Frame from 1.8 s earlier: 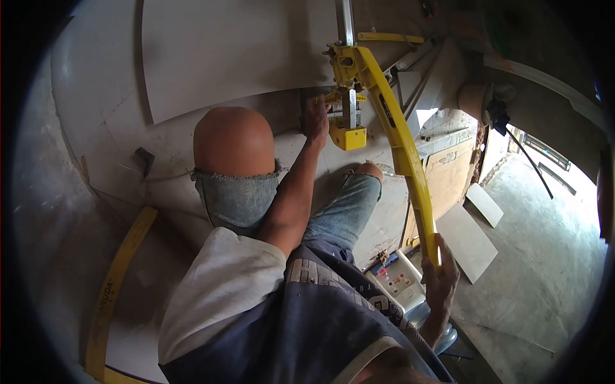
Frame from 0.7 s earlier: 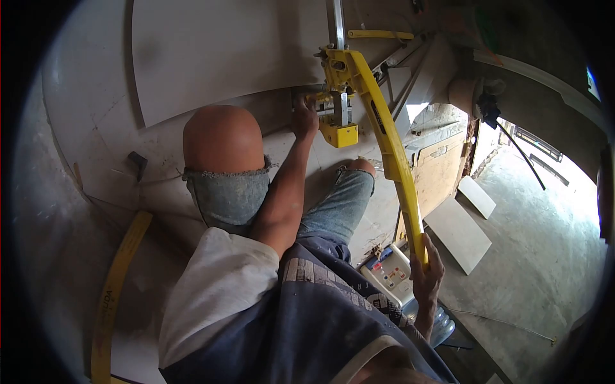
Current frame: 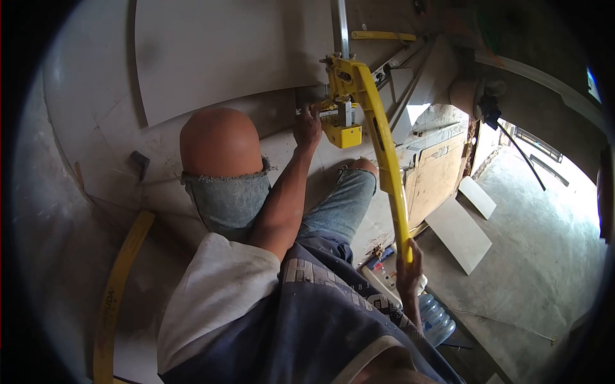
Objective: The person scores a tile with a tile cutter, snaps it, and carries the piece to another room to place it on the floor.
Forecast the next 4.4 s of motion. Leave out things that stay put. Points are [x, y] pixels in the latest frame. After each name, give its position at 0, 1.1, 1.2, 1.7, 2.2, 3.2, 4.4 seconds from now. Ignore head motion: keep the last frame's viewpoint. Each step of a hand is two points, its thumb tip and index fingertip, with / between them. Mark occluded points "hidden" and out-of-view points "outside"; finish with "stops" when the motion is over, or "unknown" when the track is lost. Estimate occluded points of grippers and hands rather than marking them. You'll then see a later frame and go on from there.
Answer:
yellow tile cutter with long lever handle: [380, 132] [368, 131] [368, 131] [366, 130] [366, 133] [363, 129] [365, 139]
right hand: [397, 255]/[408, 241] [374, 248]/[384, 236] [372, 248]/[383, 236] [368, 245]/[378, 234] [369, 247]/[376, 238] [359, 237]/[366, 232] [357, 241]/[367, 233]

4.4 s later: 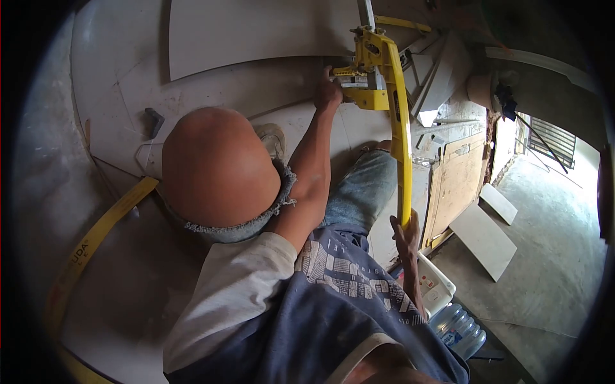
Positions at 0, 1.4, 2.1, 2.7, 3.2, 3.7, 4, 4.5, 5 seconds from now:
yellow tile cutter with long lever handle: [397, 101] [485, 153] [469, 114] [445, 84] [461, 84] [444, 90] [441, 87] [439, 88] [432, 82]
large grey tile: [264, 25] outside outside outside outside [259, 1] [258, 1] [259, 3] [260, 12]
left hand: [339, 77]/[329, 67] [346, 70]/[335, 71] [353, 71]/[344, 63] [348, 63]/[344, 56] [349, 70]/[339, 63] [350, 67]/[346, 65] stops
right hand: [394, 218]/[404, 210] [487, 241]/[497, 229] [507, 247]/[523, 236] [505, 238]/[520, 228] [503, 243]/[515, 233] [504, 240]/[509, 235] [504, 242]/[507, 236] [491, 217]/[489, 196] [465, 208]/[464, 184]

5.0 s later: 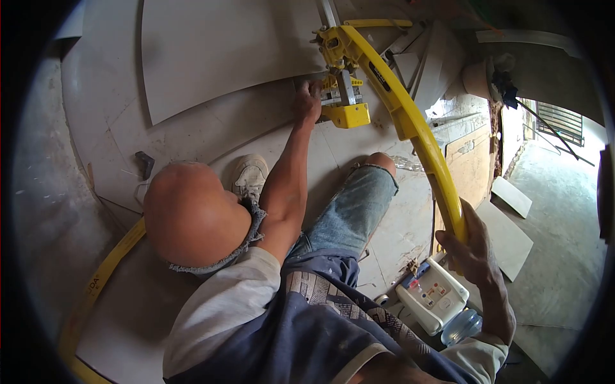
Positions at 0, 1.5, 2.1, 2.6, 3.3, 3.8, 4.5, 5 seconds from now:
yellow tile cutter with long lever handle: [394, 91] [375, 108] stops
large grey tile: [231, 40] [235, 50] [229, 57] [230, 60] [230, 63] [231, 62] [231, 59] [229, 65]
right hand: [441, 237]/[445, 205] [398, 241]/[408, 220] [386, 237]/[395, 219] [386, 239]/[396, 221] [381, 237]/[393, 220] [382, 236]/[394, 217] [380, 235]/[392, 216] [386, 235]/[402, 216]

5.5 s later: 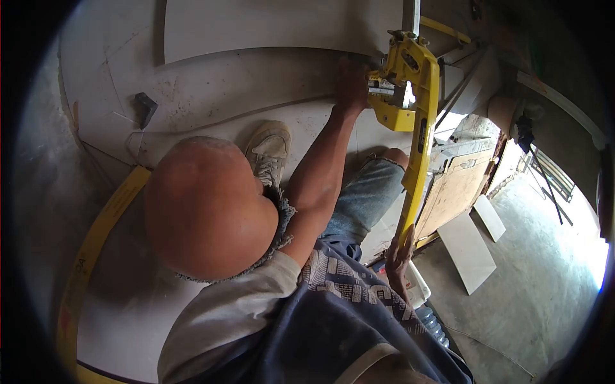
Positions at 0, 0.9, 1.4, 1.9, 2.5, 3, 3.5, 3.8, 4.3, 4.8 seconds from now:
yellow tile cutter with long lever handle: [426, 113] [419, 117] [407, 111] [399, 107] [411, 100] [452, 113] [465, 126] [463, 119] [479, 146] [509, 203]
large grey tile: [277, 21] [284, 17] [319, 6] outside outside outside outside outside outside outside
left hand: [365, 74]/[365, 69] [363, 44]/[358, 39] [359, 8]/outside [360, 11]/outside [355, 10]/outside [374, 72]/[376, 59] [366, 58]/[366, 53] [371, 53]/[369, 45] [379, 57]/[370, 57] [375, 56]/[368, 46]
right hand: [396, 241]/[410, 227] [392, 237]/[406, 225] [389, 236]/[406, 222] [389, 234]/[404, 219] [402, 236]/[418, 219] [443, 260]/[469, 235] [460, 268]/[480, 244] [461, 265]/[476, 241] [487, 269]/[500, 240] [475, 298]/[499, 265]

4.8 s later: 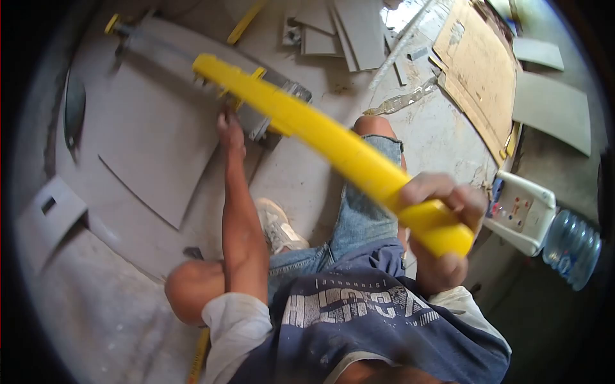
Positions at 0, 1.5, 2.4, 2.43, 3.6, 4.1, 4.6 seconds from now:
yellow tile cutter with long lever handle: [283, 110] [318, 54] [303, 60] stops
large grey tile: [161, 120] [168, 86] [156, 86] [156, 87] [164, 86] [162, 87] [150, 95]
left hand: [233, 111]/[230, 108] [238, 98]/[230, 100] [233, 102]/[226, 102] [233, 102]/[226, 102] [234, 86]/[226, 89] [229, 86]/[221, 90] [226, 116]/[221, 110]
right hand: [448, 288]/[463, 184] [430, 237]/[444, 204] [419, 238]/[416, 219] [417, 239]/[414, 220] [427, 238]/[420, 222] stops

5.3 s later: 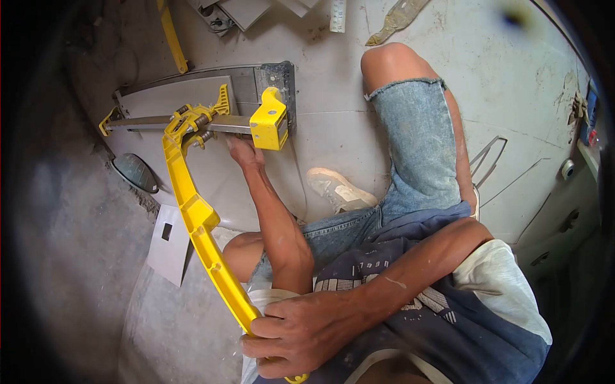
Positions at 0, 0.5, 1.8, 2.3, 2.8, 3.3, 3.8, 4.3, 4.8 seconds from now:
yellow tile cutter with long lever handle: [181, 180] [182, 178] [192, 288] [193, 225] [208, 176] [229, 160] [238, 149] [243, 126] [238, 145]
large grey tile: [168, 158] [167, 156] [189, 217] [211, 245] stops
left hand: [226, 127]/[231, 118] [219, 132]/[230, 120] [242, 149]/[249, 142] [237, 157]/[250, 143] [250, 151]/[265, 146] [266, 134]/[280, 125] [258, 142]/[271, 129] [265, 126]/[282, 114] [236, 170]/[281, 138]
right hand: [275, 356]/[279, 350] [259, 356]/[266, 346] [288, 372]/[255, 357] [295, 326]/[232, 306] [352, 306]/[297, 293] [388, 281]/[337, 276] [398, 259]/[358, 248] [411, 240]/[390, 221] [405, 240]/[384, 223]

